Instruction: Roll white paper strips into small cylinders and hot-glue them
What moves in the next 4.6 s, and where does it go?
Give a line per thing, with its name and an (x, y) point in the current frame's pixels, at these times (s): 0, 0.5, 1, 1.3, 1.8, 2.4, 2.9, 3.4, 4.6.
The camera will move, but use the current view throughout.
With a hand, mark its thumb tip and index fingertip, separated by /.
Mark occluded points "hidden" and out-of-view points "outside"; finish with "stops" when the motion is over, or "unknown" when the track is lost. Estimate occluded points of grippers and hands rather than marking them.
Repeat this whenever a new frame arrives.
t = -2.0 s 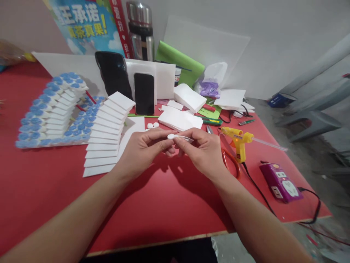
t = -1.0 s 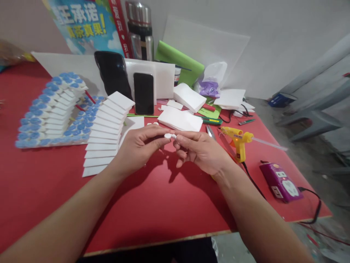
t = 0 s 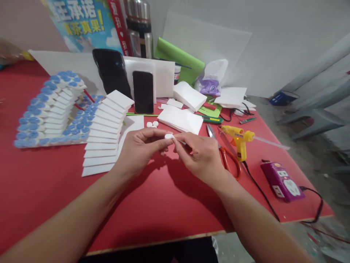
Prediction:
small white paper strip roll: (169, 136) (167, 138) (166, 139) (165, 141) (166, 145) (167, 141) stops
left hand: (176, 140)/(172, 138) (175, 142)/(172, 139) (177, 146)/(164, 140) (175, 149)/(169, 139) (176, 149)/(168, 147) (176, 146)/(170, 142) (175, 146)/(174, 141) (177, 146)/(168, 143) (175, 143)/(173, 141)
right hand: (176, 141)/(172, 145) (175, 143)/(170, 146) (175, 143)/(170, 146) (174, 145)/(170, 150) (174, 147)/(170, 153) (172, 144)/(171, 147) (173, 142)/(173, 148) (174, 145)/(174, 143) (173, 142)/(173, 146)

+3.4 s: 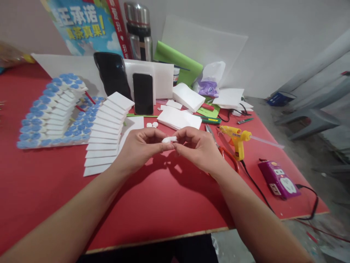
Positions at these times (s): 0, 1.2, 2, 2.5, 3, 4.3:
small white paper strip roll: (168, 140) (168, 139) (170, 141) (168, 137) (171, 139) (163, 133)
yellow hot glue gun: (237, 137) (237, 137) (237, 137) (237, 137) (236, 137) (200, 142)
left hand: (176, 146)/(168, 143) (175, 142)/(173, 141) (177, 143)/(172, 144) (171, 140)/(169, 143) (173, 143)/(170, 146) (169, 137)/(164, 136)
right hand: (174, 145)/(173, 143) (173, 142)/(172, 146) (174, 142)/(177, 145) (212, 155)/(231, 172) (229, 144)/(238, 153) (191, 149)/(191, 154)

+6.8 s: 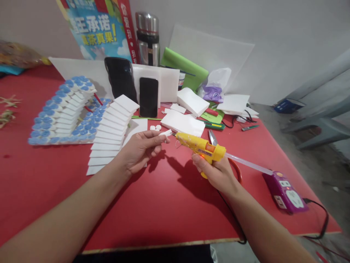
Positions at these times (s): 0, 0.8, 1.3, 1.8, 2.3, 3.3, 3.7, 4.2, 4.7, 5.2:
small white paper strip roll: (166, 134) (166, 133) (167, 135) (167, 139) (163, 137) (167, 140) (167, 139) (167, 140) (165, 143) (163, 137)
yellow hot glue gun: (204, 149) (208, 144) (248, 147) stops
left hand: (171, 137)/(166, 140) (171, 137)/(165, 139) (170, 139)/(166, 140) (173, 144)/(166, 140) (169, 141)/(163, 137) (174, 143)/(171, 143) (174, 143)/(170, 141) (173, 143)/(169, 142) (172, 144)/(164, 146) (169, 138)/(162, 141)
right hand: (192, 155)/(187, 155) (197, 148)/(202, 162) (235, 148)/(237, 157) (239, 159)/(246, 161) (179, 144)/(165, 128) (180, 146)/(167, 135) (178, 148)/(166, 134) (180, 149)/(166, 137) (176, 152)/(165, 139) (193, 142)/(187, 131)

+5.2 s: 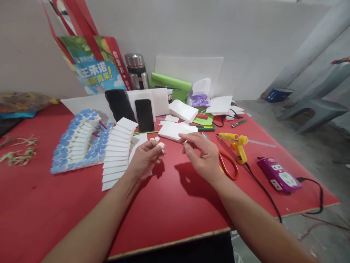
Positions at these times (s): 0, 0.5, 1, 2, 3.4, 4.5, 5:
small white paper strip roll: (161, 146) (165, 148) (168, 151) (172, 156) (162, 145) (169, 148) (169, 150)
scissors with yellow and red handles: (213, 149) (213, 149) (213, 149) (213, 149) (211, 148) (201, 160) (189, 159)
left hand: (165, 146)/(161, 150) (169, 150)/(166, 148) (172, 155)/(171, 149) (175, 159)/(174, 157) (165, 143)/(162, 146) (168, 150)/(167, 147) (171, 154)/(168, 148)
right hand: (185, 146)/(179, 138) (181, 141)/(181, 146) (173, 145)/(178, 157) (176, 159)/(178, 158) (202, 147)/(211, 159) (191, 178)/(197, 155) (178, 179)/(186, 155)

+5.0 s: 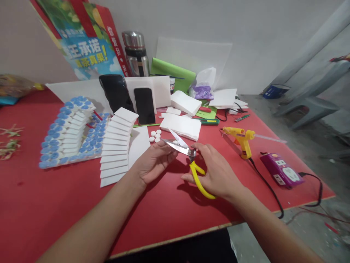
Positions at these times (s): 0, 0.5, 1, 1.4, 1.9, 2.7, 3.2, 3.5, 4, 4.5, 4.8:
scissors with yellow and red handles: (191, 153) (191, 155) (206, 144) (195, 154) (193, 154) (194, 155) (212, 141) (215, 142) (198, 153) stops
right hand: (183, 174)/(191, 149) (183, 170)/(189, 152) (196, 158)/(201, 140) (185, 170)/(192, 145) (184, 169)/(191, 146) (186, 170)/(192, 150) (199, 151)/(207, 141) (203, 151)/(210, 143) (189, 167)/(194, 146) stops

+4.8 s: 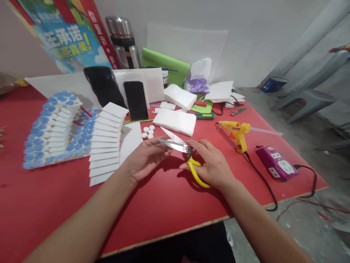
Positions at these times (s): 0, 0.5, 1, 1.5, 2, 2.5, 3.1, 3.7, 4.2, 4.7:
scissors with yellow and red handles: (188, 150) (189, 150) (195, 144) (188, 147) (187, 148) (187, 149) (192, 145) (214, 140) (206, 137) (206, 137)
left hand: (170, 148)/(169, 141) (170, 146)/(170, 141) (170, 142)/(165, 135) (172, 140)/(165, 135) (173, 143)/(170, 139) (172, 143)/(169, 139) (172, 143)/(167, 138) (170, 143)/(167, 136) (168, 145)/(168, 130) (166, 147)/(172, 135)
right hand: (180, 164)/(186, 143) (182, 162)/(187, 147) (185, 158)/(191, 139) (178, 162)/(185, 143) (179, 162)/(186, 141) (179, 162)/(186, 143) (184, 154)/(190, 143) (212, 147)/(217, 144) (176, 146)/(182, 143) (162, 145)/(171, 149)

